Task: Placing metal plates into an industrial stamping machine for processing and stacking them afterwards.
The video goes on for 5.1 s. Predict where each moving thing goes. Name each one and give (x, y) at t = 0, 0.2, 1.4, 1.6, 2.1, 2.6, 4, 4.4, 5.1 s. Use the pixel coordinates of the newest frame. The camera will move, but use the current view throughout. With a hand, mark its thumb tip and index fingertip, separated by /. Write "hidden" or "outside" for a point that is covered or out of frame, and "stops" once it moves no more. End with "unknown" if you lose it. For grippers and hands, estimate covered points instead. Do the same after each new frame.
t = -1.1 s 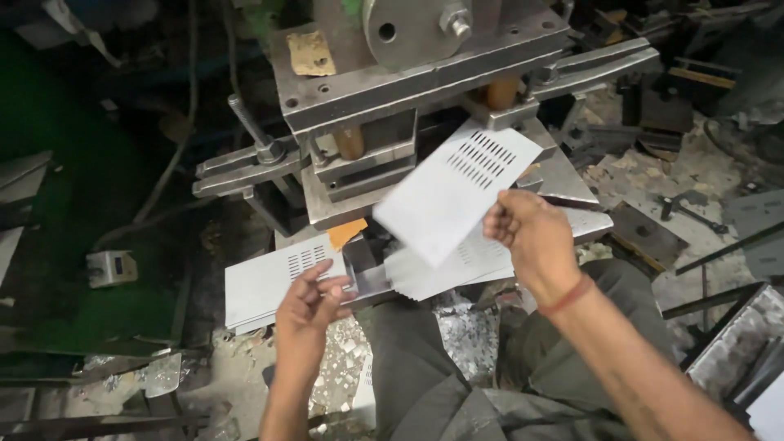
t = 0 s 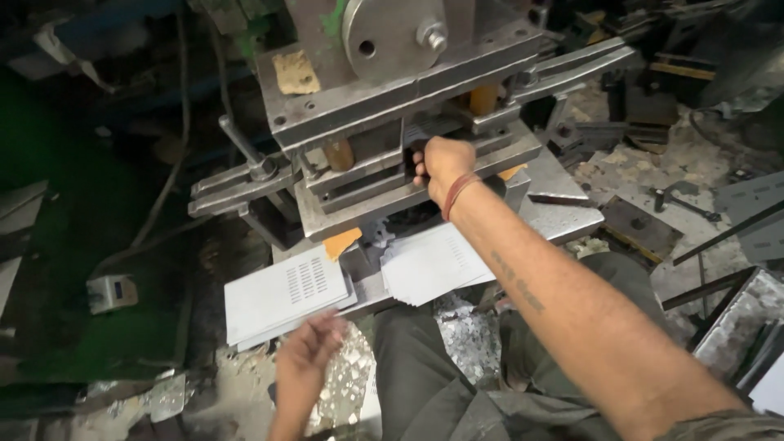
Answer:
slotted metal plate: (429, 137) (416, 148) (446, 261) (446, 261) (446, 261) (446, 261) hidden hidden hidden
slotted metal plate: (287, 292) (287, 292) (402, 316) (436, 238) (428, 140) (428, 135) (450, 250) (433, 262) (433, 262)
slotted metal plate: hidden hidden (283, 297) (283, 297) (283, 297) (283, 297) (275, 320) (407, 304) (427, 136)
left hand: (339, 338)/(337, 315) (302, 293)/(290, 268) (377, 303)/(372, 287) (342, 297)/(331, 265) (359, 353)/(352, 325) (358, 359)/(351, 335) (251, 317)/(236, 311) (362, 294)/(353, 266) (340, 331)/(331, 303)
right hand: (435, 151)/(421, 148) (441, 151)/(423, 150) (434, 341)/(425, 336) (474, 254)/(461, 250) (443, 153)/(434, 148) (438, 146)/(423, 144) (482, 268)/(470, 280) (445, 301)/(436, 307) (443, 151)/(430, 146)

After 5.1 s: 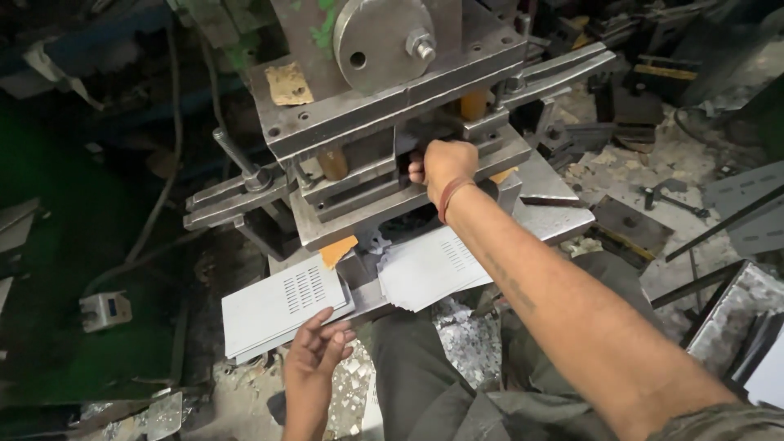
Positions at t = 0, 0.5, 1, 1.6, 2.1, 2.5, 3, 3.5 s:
slotted metal plate: (420, 142) (419, 143) (418, 153) (448, 240) (441, 255) (436, 266) stops
slotted metal plate: (283, 301) (283, 301) (288, 300) (305, 356) (432, 224) (427, 147) (419, 139) (416, 145)
left hand: (341, 339)/(331, 312) (308, 315)/(298, 289) (312, 335)/(283, 271) (276, 348)/(273, 344) (338, 281)/(323, 250) (345, 323)/(338, 293) (351, 329)/(343, 301) (300, 338)/(283, 269)
right hand: (438, 156)/(424, 151) (432, 158)/(417, 157) (435, 149)/(418, 157) (482, 258)/(476, 277) (472, 237)/(461, 243) (441, 164)/(431, 150) (430, 156)/(415, 151) (430, 155)/(415, 160)

